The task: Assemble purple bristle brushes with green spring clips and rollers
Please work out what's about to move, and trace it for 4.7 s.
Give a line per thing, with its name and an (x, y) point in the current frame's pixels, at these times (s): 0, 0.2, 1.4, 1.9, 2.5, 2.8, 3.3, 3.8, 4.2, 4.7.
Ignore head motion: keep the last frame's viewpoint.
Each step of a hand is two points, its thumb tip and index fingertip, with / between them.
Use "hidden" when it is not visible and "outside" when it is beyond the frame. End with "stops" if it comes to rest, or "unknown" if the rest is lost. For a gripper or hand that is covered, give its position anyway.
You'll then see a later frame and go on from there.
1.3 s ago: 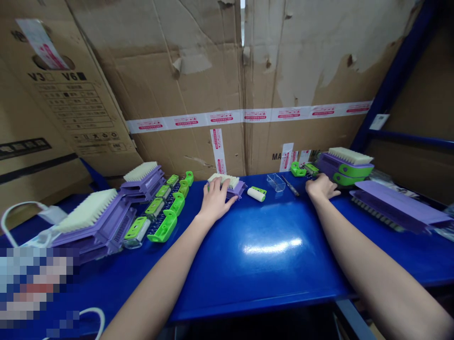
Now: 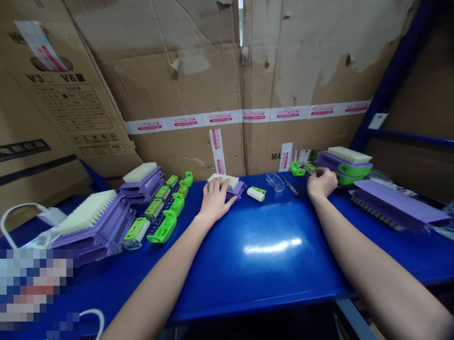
purple brush with white bristles: (226, 185) (226, 185) (226, 185) (226, 185) (226, 185) (224, 185) (218, 183) stops
white roller with green end: (255, 195) (255, 195) (255, 195) (255, 195) (255, 195) (255, 195) (255, 195) (254, 194) (250, 199) (249, 201)
metal coil spring: hidden hidden hidden hidden hidden hidden hidden (243, 192) (244, 204) hidden
right hand: (315, 175)/(315, 170) (314, 173)/(315, 170) (311, 174)/(312, 168) (295, 172)/(301, 170) (291, 181)/(293, 177) (291, 169)/(290, 167) (258, 180)/(250, 175) (255, 184)/(250, 183) (257, 186)/(252, 183) (257, 194)/(255, 183)

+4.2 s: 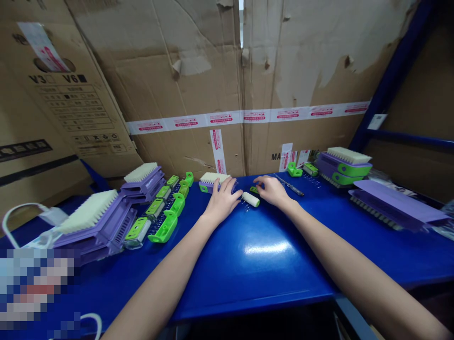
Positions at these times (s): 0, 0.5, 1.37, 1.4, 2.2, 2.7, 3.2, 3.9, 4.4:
small green plastic clip: (255, 190) (257, 190) (243, 186) stops
left hand: (239, 200)/(242, 192) (246, 201)/(244, 195) (236, 194)/(235, 184) (236, 194)/(234, 183) (237, 193)/(236, 182) (239, 192)/(236, 186) (243, 190)/(239, 188) (239, 190)/(237, 182) (243, 191)/(239, 187)
right hand: (257, 186)/(252, 183) (257, 194)/(255, 184) (244, 187)/(244, 185) (244, 187)/(244, 185) (245, 190)/(244, 188) (246, 188)/(245, 187) stops

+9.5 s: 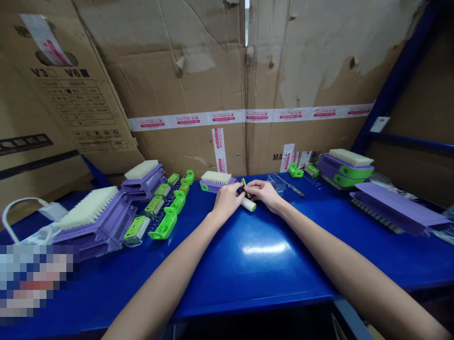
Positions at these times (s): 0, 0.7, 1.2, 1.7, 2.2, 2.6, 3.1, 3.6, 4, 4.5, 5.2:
metal coil spring: hidden hidden hidden hidden hidden (235, 204) (245, 198) (255, 194) (255, 191) stops
left hand: (244, 191)/(245, 185) (244, 191)/(244, 184) (244, 193)/(245, 188) (244, 194)/(245, 190) (243, 193)/(246, 187) (242, 183)/(242, 186) (245, 184)/(241, 186) (241, 181)/(237, 182) stops
right hand: (244, 189)/(246, 189) (245, 188)/(247, 188) (243, 190)/(246, 190) (244, 190)/(247, 190) (245, 188)/(243, 185) (244, 187)/(240, 184) (242, 185)/(239, 181) (241, 185)/(238, 177) (239, 189)/(236, 180) stops

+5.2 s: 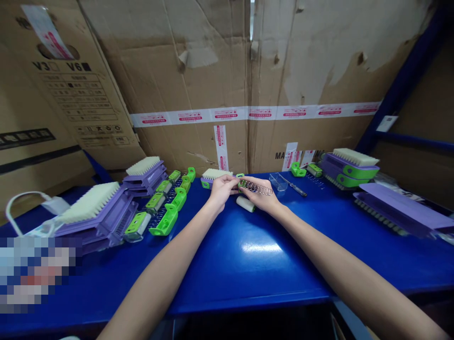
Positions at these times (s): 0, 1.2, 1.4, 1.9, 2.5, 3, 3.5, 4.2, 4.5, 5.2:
metal coil spring: (257, 188) (254, 190) (254, 188) (255, 187) (253, 187) (250, 189) (250, 189) (259, 182) (260, 179) (259, 172)
left hand: (243, 178)/(237, 181) (241, 180)/(236, 179) (240, 179)/(238, 174) (242, 176)/(241, 174) (244, 181)/(241, 183) (244, 184)/(243, 184) (238, 185)/(242, 182) (243, 184)/(242, 176) (241, 184)/(241, 177) (242, 188)/(239, 176)

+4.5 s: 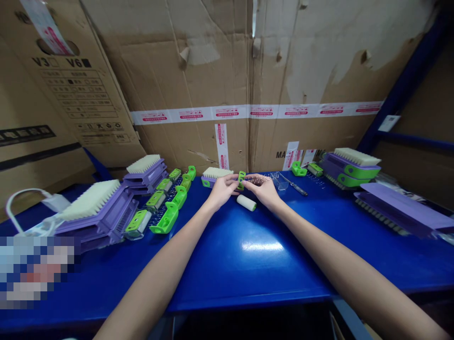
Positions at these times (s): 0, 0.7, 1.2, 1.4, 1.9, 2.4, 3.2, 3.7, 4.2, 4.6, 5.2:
small green plastic clip: (241, 180) (241, 181) (241, 179) (241, 178) (243, 181) (243, 183) (246, 181) (251, 178) (268, 178) stops
metal coil spring: (261, 178) (259, 171) (252, 188) (251, 189) (262, 176) (266, 170) (242, 161) (241, 156) (251, 174) (254, 177) (253, 181)
left hand: (241, 182)/(242, 176) (242, 187)/(240, 175) (241, 186)/(240, 177) (240, 187)/(241, 179) (243, 183)/(241, 178) (241, 180)/(242, 178) (243, 184)/(245, 182) (243, 185)/(246, 177) (232, 190)/(225, 171) (237, 193)/(225, 177) (234, 191)/(225, 171)
right hand: (242, 182)/(243, 178) (244, 182)/(242, 178) (243, 188)/(240, 176) (243, 188)/(239, 181) (245, 180)/(246, 178) (248, 174)/(248, 178) (247, 177)/(247, 173) (254, 172)/(254, 167) (266, 170)/(268, 170) (267, 170)/(269, 167) (267, 171)/(265, 168)

